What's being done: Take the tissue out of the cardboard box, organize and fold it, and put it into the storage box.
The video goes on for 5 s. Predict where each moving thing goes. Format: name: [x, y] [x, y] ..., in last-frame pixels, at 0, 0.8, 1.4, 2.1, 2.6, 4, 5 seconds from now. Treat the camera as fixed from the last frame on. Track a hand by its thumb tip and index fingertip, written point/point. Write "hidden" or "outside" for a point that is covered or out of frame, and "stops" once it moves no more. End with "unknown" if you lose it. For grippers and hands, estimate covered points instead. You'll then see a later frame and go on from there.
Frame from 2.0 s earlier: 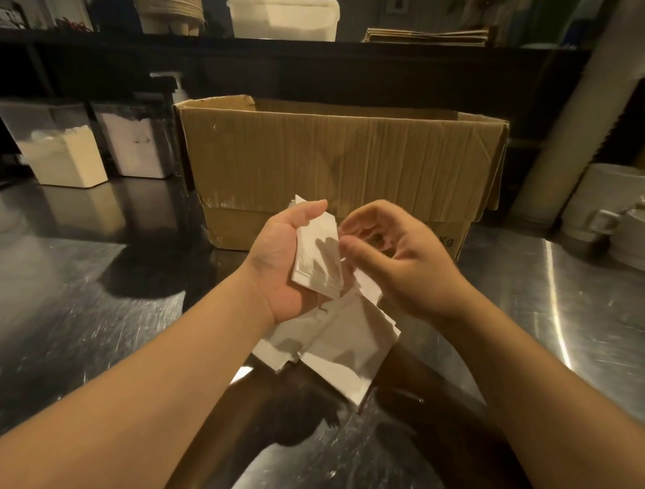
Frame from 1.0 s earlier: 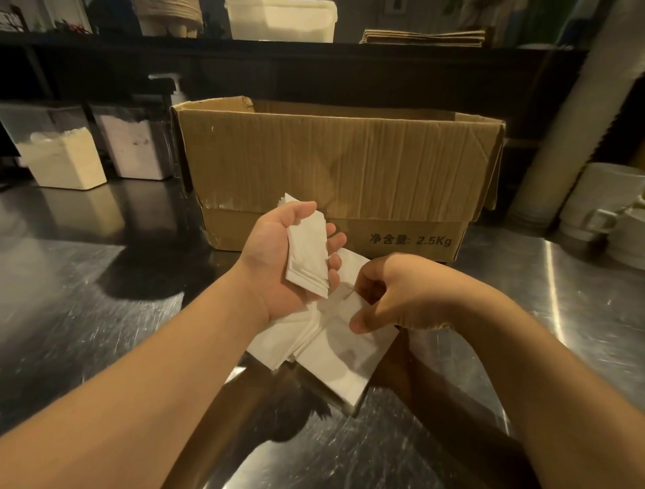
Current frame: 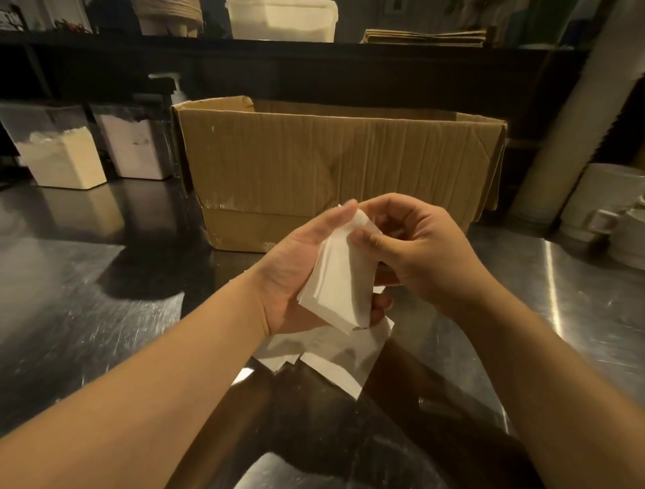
stack of folded white tissues: [324, 272] [310, 251] [306, 250] [308, 251] [309, 252] [327, 265] [318, 257]
white folded tissue: [350, 355] [350, 355] [346, 338] [365, 320] [364, 318] [331, 265] hidden
left hand: [362, 212]/[391, 235] [324, 201]/[347, 230] [320, 207]/[337, 227] [321, 210]/[339, 230] [321, 211]/[339, 230] [346, 205]/[375, 232] [334, 197]/[358, 229]
right hand: [359, 234]/[353, 218] [367, 257]/[365, 256] [347, 310]/[350, 295] [364, 295]/[364, 278] [363, 292]/[367, 275] [333, 270]/[346, 189] [358, 218]/[367, 193]

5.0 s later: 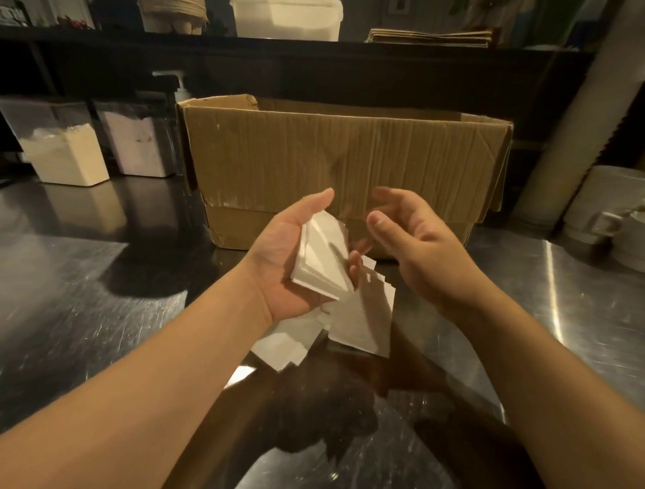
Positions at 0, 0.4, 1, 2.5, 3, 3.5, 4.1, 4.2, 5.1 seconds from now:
stack of folded white tissues: [322, 256] [308, 248] [310, 251] [317, 264] [334, 266] [294, 226] stops
white folded tissue: [363, 317] [361, 314] [360, 317] [353, 274] [342, 267] hidden hidden hidden hidden
white folded tissue: hidden hidden hidden hidden hidden [295, 307] [288, 312] [287, 311] [367, 260]
left hand: [339, 196]/[362, 229] [323, 204]/[342, 227] [327, 211]/[345, 230] [349, 215]/[382, 236] [357, 219]/[374, 239] [297, 178]/[330, 198] [303, 181]/[332, 200] stops
right hand: [363, 218]/[372, 192] [348, 301]/[358, 264] [350, 297]/[356, 269] [368, 225]/[358, 231] [368, 213]/[374, 206] [306, 289]/[325, 299] [290, 287]/[316, 325] [299, 290]/[313, 320] [371, 256]/[376, 249]

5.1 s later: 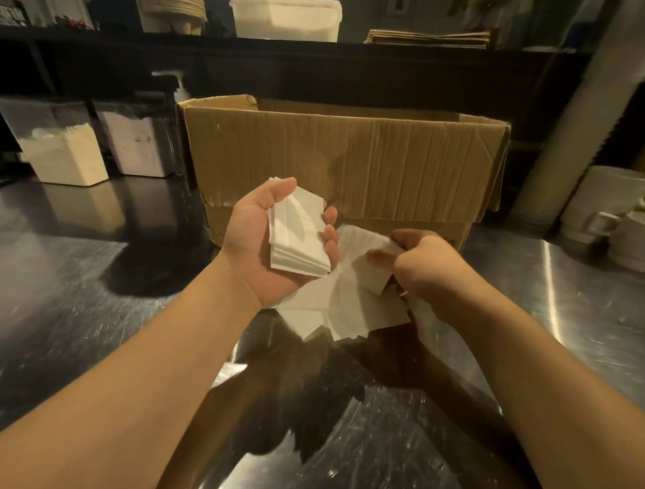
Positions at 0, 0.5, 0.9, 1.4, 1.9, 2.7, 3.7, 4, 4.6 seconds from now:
stack of folded white tissues: [297, 230] [299, 230] [299, 231] [300, 233] [312, 252] [322, 271] [322, 262] [321, 258] [318, 254]
white folded tissue: [367, 260] [383, 301] [383, 302] [374, 291] [345, 254] [360, 257] [334, 266] hidden hidden
left hand: [305, 186]/[332, 203] [305, 186]/[332, 203] [305, 186]/[332, 203] [308, 189]/[333, 205] [335, 207]/[364, 220] [345, 205]/[379, 228] [335, 208]/[359, 230] [327, 202]/[355, 228] [323, 200]/[363, 232]
right hand: [371, 256]/[376, 249] [376, 284]/[376, 269] [382, 307]/[375, 272] [380, 278]/[376, 256] [364, 230]/[367, 213] [380, 206]/[378, 201] [316, 272]/[317, 245] [330, 258]/[329, 225] [336, 243]/[327, 227]

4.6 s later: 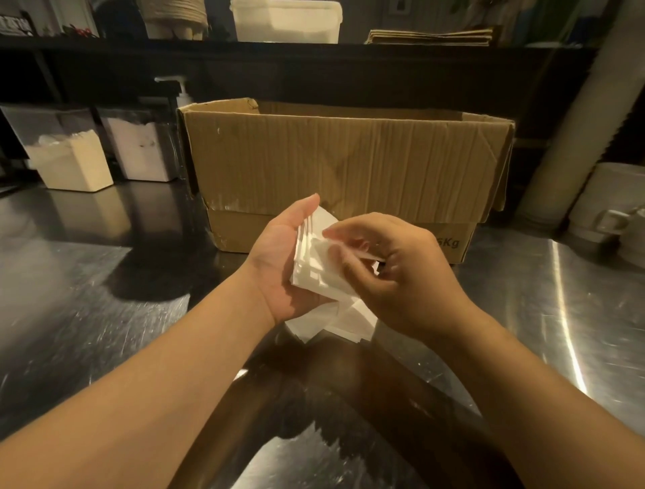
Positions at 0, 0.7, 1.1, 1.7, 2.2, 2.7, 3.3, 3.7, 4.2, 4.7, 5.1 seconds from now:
stack of folded white tissues: [319, 257] [315, 251] [323, 255] [310, 240] [305, 235] [303, 236] [318, 257] [314, 253] [318, 261] [313, 254] [314, 254]
white folded tissue: hidden hidden hidden [315, 309] [311, 311] [356, 272] [375, 251] [346, 278] [347, 276] [338, 289] [336, 295]
left hand: [323, 202]/[364, 234] [315, 197]/[348, 224] [333, 200]/[358, 227] [321, 198]/[343, 213] [313, 195]/[337, 207] [309, 195]/[333, 209] [342, 201]/[374, 220] [327, 200]/[368, 222] [344, 217]/[371, 228] [333, 207]/[361, 228] [334, 212]/[361, 229]
right hand: [336, 246]/[328, 230] [323, 284]/[318, 256] [343, 241]/[340, 226] [366, 264]/[361, 257] [309, 293]/[334, 299] [363, 247]/[363, 246] [370, 217]/[361, 216] [365, 215]/[367, 226] [352, 232]/[352, 236] [340, 262]/[335, 242] [327, 266]/[328, 243]

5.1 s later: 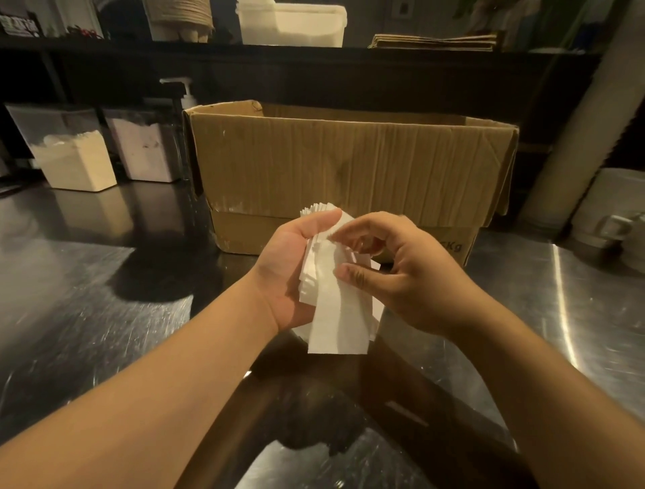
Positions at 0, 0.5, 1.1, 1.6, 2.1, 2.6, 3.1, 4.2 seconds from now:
stack of folded white tissues: [319, 257] [326, 257] [343, 290] [443, 283] [468, 312] [471, 307] [458, 300] [449, 311]
white folded tissue: [340, 297] [332, 277] hidden hidden hidden hidden hidden hidden
left hand: [339, 215]/[365, 232] [348, 219]/[374, 234] [375, 278]/[398, 267] [435, 318]/[429, 267] [472, 283]/[434, 232] [467, 339]/[441, 251] [461, 326]/[445, 261] [483, 272]/[491, 289]
right hand: [332, 269]/[333, 246] [360, 246]/[355, 243] [363, 277]/[356, 206] [466, 295]/[460, 259] [475, 320]/[485, 247] [497, 314]/[488, 238] [480, 311]/[507, 228] [479, 290]/[483, 253]

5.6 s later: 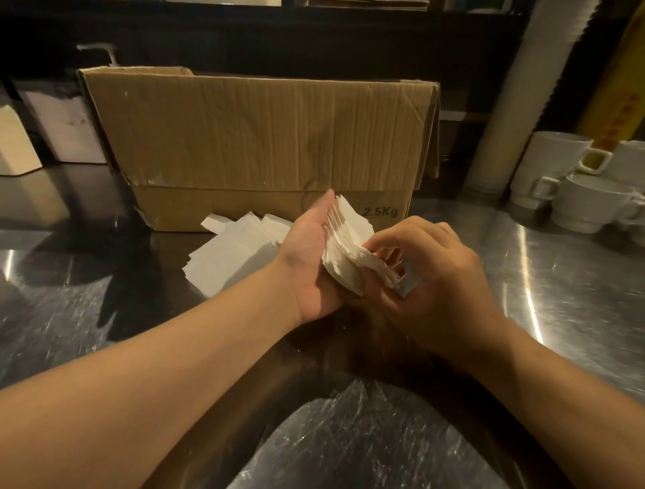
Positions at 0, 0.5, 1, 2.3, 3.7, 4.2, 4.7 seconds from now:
stack of folded white tissues: [355, 252] [354, 253] [360, 252] [361, 252] [391, 259] [378, 264] [376, 262]
left hand: [337, 193]/[378, 225] [332, 193]/[380, 226] [339, 197]/[384, 230] [345, 195]/[383, 232] [389, 285]/[381, 242] [364, 286]/[373, 255] [346, 263]/[367, 244]
right hand: [361, 272]/[368, 250] [353, 282]/[366, 246] [364, 266]/[379, 243] [347, 280]/[362, 235] [399, 272]/[400, 223] [376, 276]/[365, 240] [388, 277]/[379, 248]

